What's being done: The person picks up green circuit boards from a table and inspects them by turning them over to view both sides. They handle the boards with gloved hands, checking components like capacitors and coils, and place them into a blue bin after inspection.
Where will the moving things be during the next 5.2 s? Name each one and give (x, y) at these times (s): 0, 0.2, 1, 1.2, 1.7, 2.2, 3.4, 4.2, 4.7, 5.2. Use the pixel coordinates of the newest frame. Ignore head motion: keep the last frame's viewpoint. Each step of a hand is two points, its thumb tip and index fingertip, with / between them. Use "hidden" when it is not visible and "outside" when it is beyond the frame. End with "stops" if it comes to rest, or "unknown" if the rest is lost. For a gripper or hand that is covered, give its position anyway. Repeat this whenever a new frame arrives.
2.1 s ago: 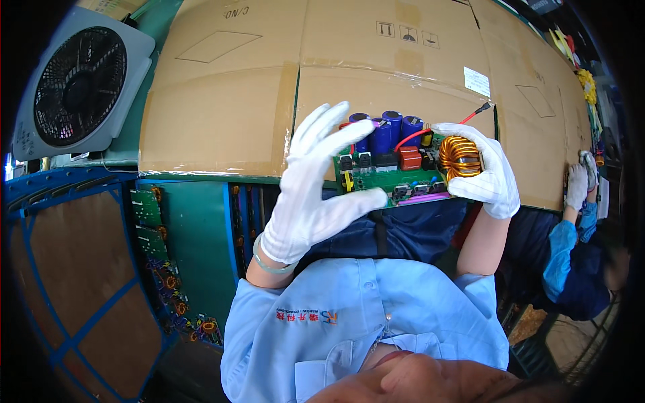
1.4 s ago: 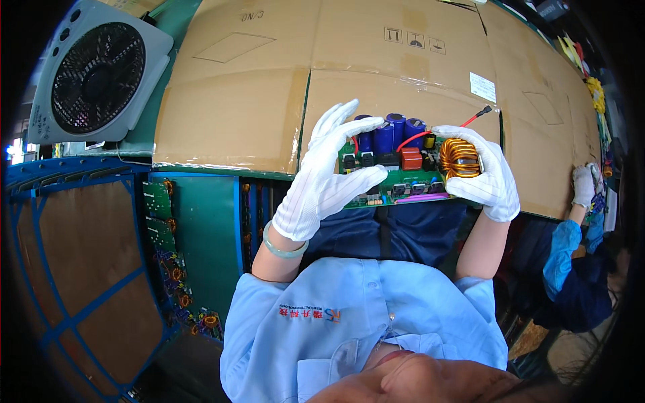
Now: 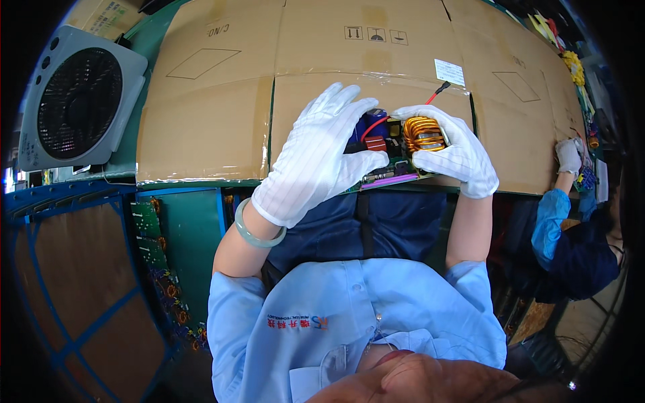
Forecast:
green circuit board with copper coil and blue capacitors: (381, 149) (383, 145) (370, 155) (372, 155) (371, 157) (359, 124) stops
left hand: (384, 163)/(373, 103) (399, 160)/(389, 95) (286, 144)/(294, 132) (295, 165)/(308, 157) (295, 178)/(317, 169) (293, 160)/(301, 132) (268, 144)/(276, 139) (267, 145)/(275, 139) (354, 207)/(350, 187) (377, 225)/(384, 191)
right hand: (406, 162)/(403, 119) (406, 159)/(403, 118) (407, 160)/(401, 118) (413, 161)/(407, 117) (415, 167)/(408, 117) (388, 160)/(412, 113) (440, 147)/(437, 136) (435, 146)/(433, 135) (432, 142)/(430, 131) (431, 139)/(429, 128)

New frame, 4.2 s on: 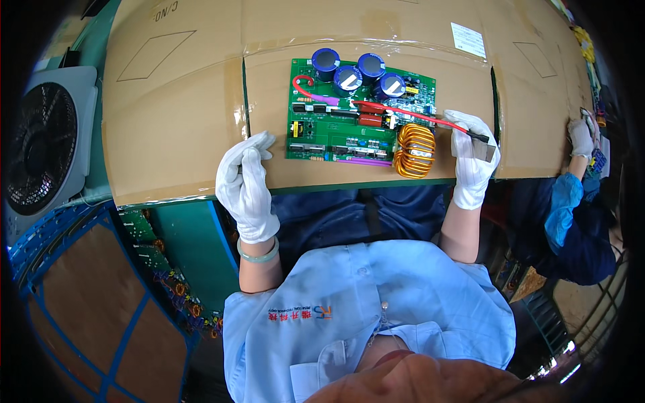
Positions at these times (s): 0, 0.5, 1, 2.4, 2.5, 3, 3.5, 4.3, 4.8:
green circuit board with copper coil and blue capacitors: (361, 116) (361, 116) (361, 116) (361, 116) (361, 116) (361, 98) (336, 98) (326, 100) (327, 100)
small flat metal blade: (483, 151) (479, 144) (478, 143) (475, 136) stops
left hand: (248, 148)/(256, 135) (363, 211)/(357, 187) (388, 219)/(395, 185) (400, 208)/(402, 196) (406, 200)/(416, 182) (431, 161)/(440, 122) (297, 153)/(324, 130) (274, 156)/(257, 130) (305, 186)/(312, 161)
right hand: (453, 128)/(452, 116) (449, 124)/(448, 112) (448, 120)/(447, 108) (452, 113)/(448, 104) unknown

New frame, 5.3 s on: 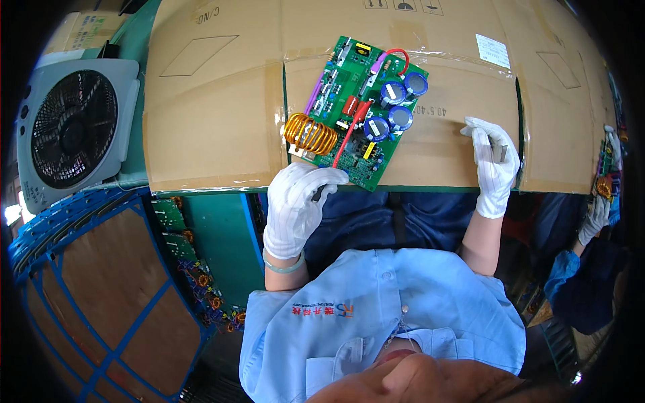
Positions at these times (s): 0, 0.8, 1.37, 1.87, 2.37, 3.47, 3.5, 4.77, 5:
green circuit board with copper coil and blue capacitors: (360, 112) (360, 112) (360, 112) (360, 112) (360, 112) (360, 112) (360, 112) (341, 110) (321, 119)
small flat metal blade: (498, 153) (492, 155) (491, 157) (493, 157) (500, 151) (497, 152) (496, 151) (475, 151) (474, 149)
left hand: (331, 185)/(336, 177) (348, 204)/(361, 184) (350, 198)/(355, 191) (372, 205)/(378, 195) (393, 199)/(390, 193) (260, 144)/(258, 116) (252, 143)/(249, 115) (310, 148)/(279, 138) (304, 150)/(269, 146)

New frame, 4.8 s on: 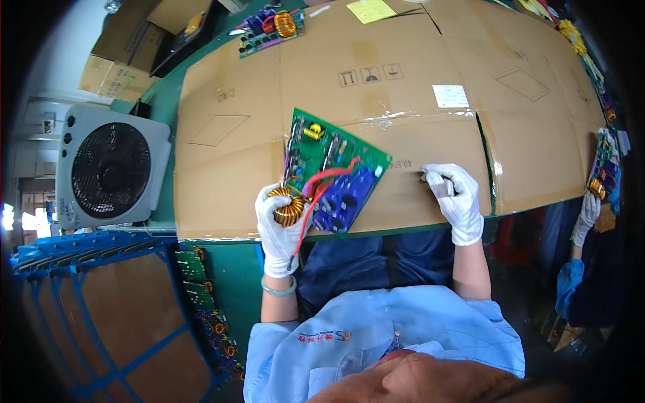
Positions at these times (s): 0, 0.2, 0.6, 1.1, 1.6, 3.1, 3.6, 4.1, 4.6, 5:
green circuit board with copper coil and blue capacitors: (331, 173) (317, 183) (315, 181) (331, 168) (242, 195) (279, 375) (278, 380) (277, 380) (277, 380) hidden
left hand: (309, 206)/(284, 197) (306, 208)/(276, 204) (309, 208)/(277, 202) (314, 201)/(285, 194) (266, 224)/(236, 228) (281, 371)/(289, 370) (282, 366)/(290, 370) (288, 363)/(298, 369) (263, 344)/(260, 353) (242, 238)/(239, 234)
right hand: (431, 175)/(430, 171) (430, 175)/(430, 170) (429, 173)/(430, 169) (435, 173)/(435, 169) (449, 158)/(446, 152) (457, 119)/(455, 113) (449, 129)/(446, 121) (454, 118)/(452, 113) (459, 120)/(458, 117) (424, 156)/(423, 149)

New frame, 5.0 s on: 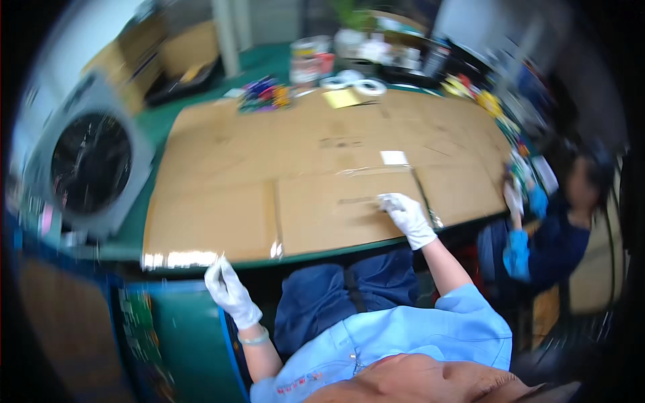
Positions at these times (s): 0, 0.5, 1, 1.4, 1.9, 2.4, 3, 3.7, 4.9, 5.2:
green circuit board with copper coil and blue capacitors: hidden (526, 152) (526, 152) (526, 152) (526, 152) (526, 152) (526, 152) (526, 152) (461, 165) (465, 164)
small flat metal blade: hidden (409, 231) (441, 213) (432, 202) (438, 207) (444, 212) (439, 213) hidden hidden hidden
left hand: (225, 266)/(221, 262) (265, 217)/(271, 226) (260, 224)/(266, 232) (257, 222)/(259, 229) (263, 226)/(267, 227) (277, 230)/(282, 236) (265, 231)/(273, 236) (270, 225)/(274, 233) stops
right hand: (385, 205)/(382, 202) (403, 233)/(401, 224) (434, 207)/(434, 205) (433, 209)/(435, 202) (438, 210)/(438, 203) (441, 216)/(445, 208) (437, 211)/(440, 206) (452, 207)/(449, 201) (482, 163)/(488, 167) (481, 166)/(489, 170)

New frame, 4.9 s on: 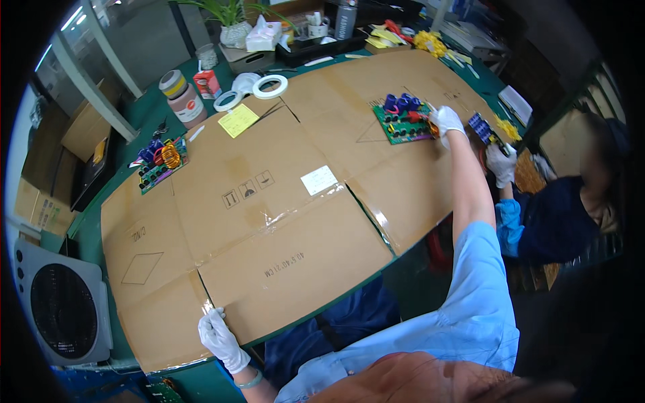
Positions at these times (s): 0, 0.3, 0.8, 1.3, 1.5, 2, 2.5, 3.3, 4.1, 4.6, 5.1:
green circuit board with copper coil and blue capacitors: (405, 121) (409, 120) (366, 117) (322, 218) (324, 227) (328, 235) (303, 210) (282, 235) (273, 292) stops
dark metal pliers: hidden hidden hidden (286, 205) (285, 228) (273, 198) (296, 93) (285, 118) stops
small flat metal blade: hidden hidden hidden (352, 238) (358, 249) (365, 251) (342, 225) (304, 248) (352, 246) (339, 286) (314, 290)
left hand: (210, 312)/(219, 314) (215, 312)/(222, 314) (217, 307)/(225, 308) (238, 286)/(222, 270) (248, 269)/(249, 254) (220, 187)/(230, 199) (263, 100)/(266, 112) (184, 253)/(191, 242) (248, 316)/(231, 300) (260, 296)/(239, 267) (264, 285)/(271, 272)
right hand: (429, 115)/(437, 117) (429, 121)/(440, 120) (403, 113)/(402, 90) (355, 208)/(328, 195) (361, 218)/(331, 205) (368, 226)/(345, 205) (347, 203)/(327, 176) (306, 230)/(273, 212) (329, 247)/(321, 230) (329, 287)/(311, 274) (317, 285)/(296, 274)

